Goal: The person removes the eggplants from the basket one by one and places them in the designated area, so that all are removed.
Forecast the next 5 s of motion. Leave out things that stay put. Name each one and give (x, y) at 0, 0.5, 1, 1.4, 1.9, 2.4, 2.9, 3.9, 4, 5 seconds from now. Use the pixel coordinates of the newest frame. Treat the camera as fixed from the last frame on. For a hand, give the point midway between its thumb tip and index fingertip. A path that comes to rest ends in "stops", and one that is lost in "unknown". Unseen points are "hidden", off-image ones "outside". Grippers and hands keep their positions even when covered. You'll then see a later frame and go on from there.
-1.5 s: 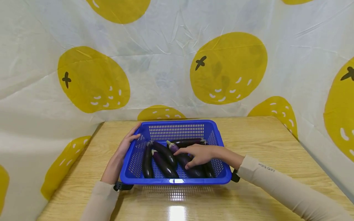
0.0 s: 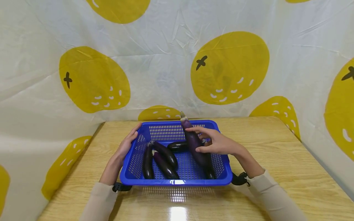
large purple eggplant: (195, 142) (202, 136) (210, 129) (214, 126) (219, 121) (226, 117) (229, 116) (231, 119) (231, 120) (230, 128)
right hand: (194, 140) (202, 134) (211, 127) (216, 123) (222, 120) (229, 115) (231, 115) (233, 119) (233, 120) (232, 127)

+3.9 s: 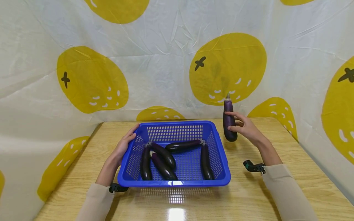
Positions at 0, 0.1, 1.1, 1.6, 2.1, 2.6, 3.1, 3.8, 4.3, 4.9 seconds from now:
large purple eggplant: (229, 120) (229, 120) (228, 129) (228, 130) (228, 133) (227, 133) (227, 132) (226, 132) stops
right hand: (231, 119) (231, 121) (230, 128) (230, 129) (229, 131) (230, 131) (231, 132) (231, 132) (231, 132) (228, 134)

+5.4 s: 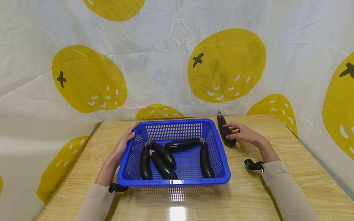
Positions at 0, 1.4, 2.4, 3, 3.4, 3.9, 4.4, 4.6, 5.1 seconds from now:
right hand: (229, 132) (231, 122) (204, 117) (171, 126) (163, 141) (163, 150) (164, 155) (164, 155) (166, 153)

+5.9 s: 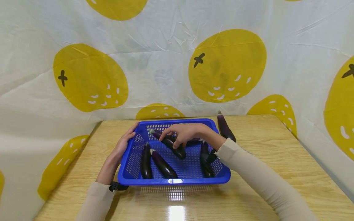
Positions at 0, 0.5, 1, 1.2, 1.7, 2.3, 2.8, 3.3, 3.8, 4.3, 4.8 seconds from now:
slender dark eggplant: (170, 142) (173, 136) (183, 128) (186, 127) (195, 122) (204, 118) (213, 116) (221, 116) (227, 115) (230, 115) (235, 115)
right hand: (170, 146) (174, 140) (184, 131) (188, 129) (197, 124) (208, 120) (217, 119) (225, 119) (232, 117) (235, 117) (239, 117)

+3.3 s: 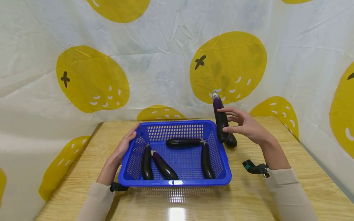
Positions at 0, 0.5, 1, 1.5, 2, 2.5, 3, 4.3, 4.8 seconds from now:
slender dark eggplant: (221, 117) (227, 117) (230, 117) (235, 117) (238, 118) (240, 120) (241, 123) (242, 129) (236, 131)
right hand: (225, 120) (232, 119) (235, 119) (238, 119) (243, 119) (244, 121) (245, 125) (243, 131) (244, 131)

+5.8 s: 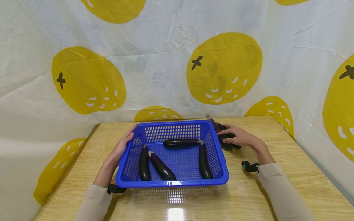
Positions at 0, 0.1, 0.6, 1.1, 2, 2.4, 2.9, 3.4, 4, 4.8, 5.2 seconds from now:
slender dark eggplant: (232, 137) (232, 137) (232, 137) (232, 137) (241, 132) (242, 131) (244, 132) (237, 131) stops
right hand: (224, 139) (224, 139) (228, 135) (232, 129) (243, 132) (244, 130) (248, 132) (243, 132) (243, 131) (243, 131) (245, 128)

